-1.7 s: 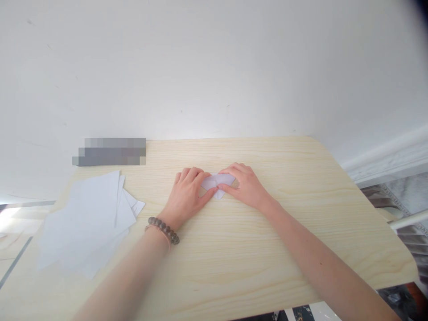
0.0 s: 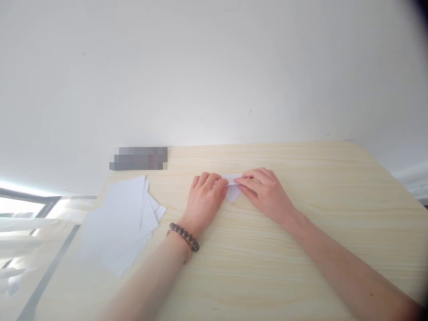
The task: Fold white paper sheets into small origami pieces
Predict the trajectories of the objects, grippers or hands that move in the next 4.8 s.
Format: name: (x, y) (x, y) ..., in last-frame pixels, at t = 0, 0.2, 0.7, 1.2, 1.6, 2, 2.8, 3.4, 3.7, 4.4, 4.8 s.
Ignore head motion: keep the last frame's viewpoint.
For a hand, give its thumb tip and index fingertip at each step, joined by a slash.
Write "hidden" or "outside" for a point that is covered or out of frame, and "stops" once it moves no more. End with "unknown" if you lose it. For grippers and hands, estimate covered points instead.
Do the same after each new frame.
small folded white paper piece: (232, 185) (233, 186) (232, 186) (232, 186) (234, 192) (234, 195) (235, 197) (237, 190) (238, 196) (237, 202) (230, 195)
left hand: (226, 188)/(228, 185) (225, 189)/(227, 187) (227, 194)/(229, 190) (223, 188)/(220, 183) (227, 193)/(225, 181) (232, 197)/(225, 192) (226, 195)/(225, 191) (221, 192)/(231, 192) (232, 195)/(231, 196) (229, 196)/(228, 203) (225, 192)/(225, 196)
right hand: (243, 187)/(235, 183) (243, 187)/(235, 184) (247, 192)/(235, 188) (243, 189)/(239, 187) (243, 197)/(243, 192) (245, 195)/(244, 183) (243, 195)/(248, 205) (246, 191)/(246, 201) (246, 196)/(254, 206) (260, 206)/(253, 215) (266, 201)/(254, 209)

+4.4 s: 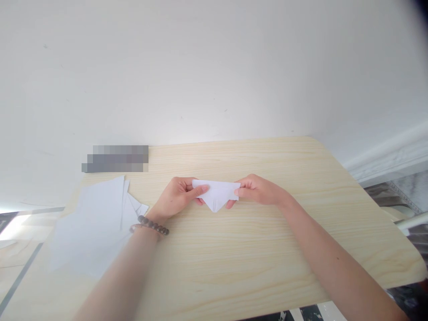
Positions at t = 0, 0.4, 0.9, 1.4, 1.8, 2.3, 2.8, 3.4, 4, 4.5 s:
small folded white paper piece: (216, 193) (210, 188) (215, 191) (218, 184) (215, 181) (216, 183) (215, 177) stops
left hand: (208, 188)/(209, 196) (204, 185)/(206, 190) (204, 189)/(205, 196) (200, 194)/(212, 187) (205, 185)/(206, 182) (205, 191)/(209, 185) (204, 188)/(209, 182) (209, 190)/(214, 186) (207, 184)/(210, 179) (208, 182)/(208, 180)
right hand: (237, 195)/(231, 205) (241, 190)/(232, 198) (229, 187)/(233, 196) (231, 181)/(228, 188) (230, 182)/(229, 182) (232, 185)/(228, 186) (232, 182)/(228, 185) (228, 185)/(222, 185) (229, 180)/(220, 174) (228, 178)/(221, 176)

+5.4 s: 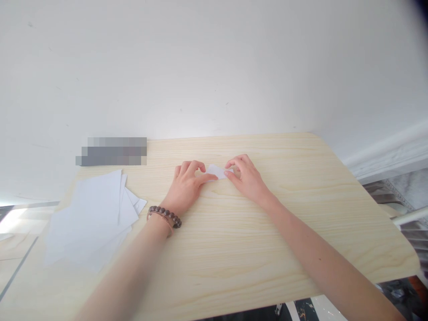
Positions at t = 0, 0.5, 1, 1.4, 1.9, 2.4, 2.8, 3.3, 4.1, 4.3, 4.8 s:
left hand: (204, 180)/(217, 179) (201, 181)/(216, 182) (195, 183)/(203, 188) (208, 184)/(215, 182) (207, 185)/(213, 184) (205, 181)/(211, 178) (209, 182)/(212, 179) (199, 177)/(204, 176) (208, 181)/(202, 161) (202, 176)/(202, 167) (209, 183)/(206, 178)
right hand: (229, 173)/(226, 169) (229, 173)/(227, 169) (229, 172)/(227, 169) (223, 177)/(225, 169) (238, 173)/(228, 162) (226, 181)/(221, 174) (223, 177)/(218, 178) (227, 175)/(224, 178) (231, 174)/(223, 177) (229, 178)/(223, 166) (225, 179)/(227, 174)

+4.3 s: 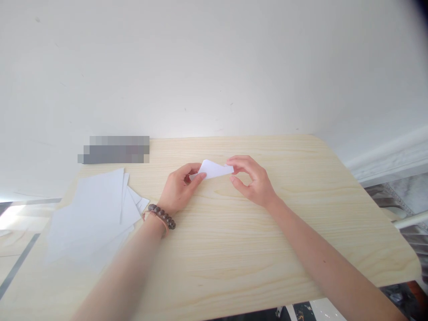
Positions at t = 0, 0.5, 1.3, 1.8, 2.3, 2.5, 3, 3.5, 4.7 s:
small folded white paper piece: (212, 169) (214, 177) (217, 177) (213, 174) (213, 177) (213, 179) (218, 172) stops
left hand: (205, 176)/(205, 167) (212, 183)/(209, 178) (209, 180)/(214, 178) (210, 180)/(211, 171) (213, 180)/(211, 176) (212, 181)/(213, 177) (213, 183)/(217, 175) (213, 183)/(217, 180) (211, 182)/(215, 182)
right hand: (232, 178)/(227, 167) (228, 180)/(230, 175) (230, 178)/(226, 181) (232, 176)/(227, 170) (229, 177)/(224, 174) (226, 179)/(221, 173) (229, 175)/(225, 177) (226, 180)/(221, 182) (226, 181)/(223, 181)

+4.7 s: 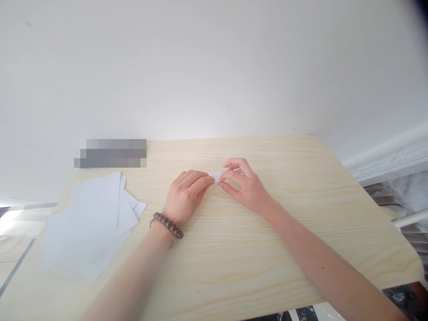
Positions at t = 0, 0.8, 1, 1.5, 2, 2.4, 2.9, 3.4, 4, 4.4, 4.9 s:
small folded white paper piece: (215, 177) (210, 176) (211, 175) (213, 176) (213, 175) (213, 179) (202, 193) stops
left hand: (209, 184)/(214, 184) (205, 182)/(202, 177) (202, 182)/(203, 180) (200, 182)/(205, 179) (203, 181)/(204, 172) (209, 185)/(207, 177) (216, 186)/(217, 185) (212, 184)/(212, 191) (214, 188)/(212, 192) stops
right hand: (224, 183)/(221, 183) (228, 179)/(223, 179) (230, 178)/(226, 179) (233, 178)/(229, 181) (232, 177)/(230, 180) (228, 182)/(229, 173) (228, 184)/(221, 185) (224, 191)/(217, 191) (223, 193)/(222, 189) (221, 194)/(221, 199) (221, 193)/(223, 197)

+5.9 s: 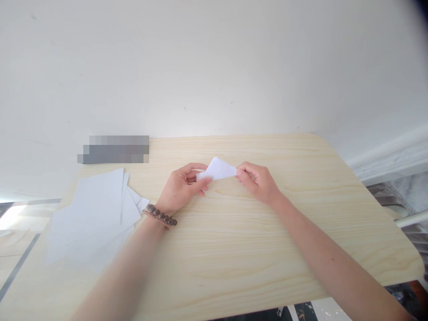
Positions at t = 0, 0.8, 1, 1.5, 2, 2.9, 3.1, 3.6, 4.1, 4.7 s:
small folded white paper piece: (218, 169) (226, 177) (226, 178) (224, 181) (224, 183) (217, 164) (219, 168) (219, 169) (220, 168) (221, 172)
left hand: (213, 179)/(212, 172) (211, 178)/(207, 175) (212, 179)/(213, 179) (216, 184)/(216, 181) (214, 184)/(218, 183) (206, 172)/(203, 174) (207, 174)/(204, 176) (210, 179)/(208, 176) (210, 173)/(201, 173) (208, 175)/(207, 177)
right hand: (238, 173)/(238, 180) (232, 182)/(231, 178) (231, 184)/(228, 180) (231, 184)/(225, 183) (232, 185)/(224, 185) (234, 176)/(236, 178) (243, 164)/(238, 166) (235, 170)/(232, 181) stops

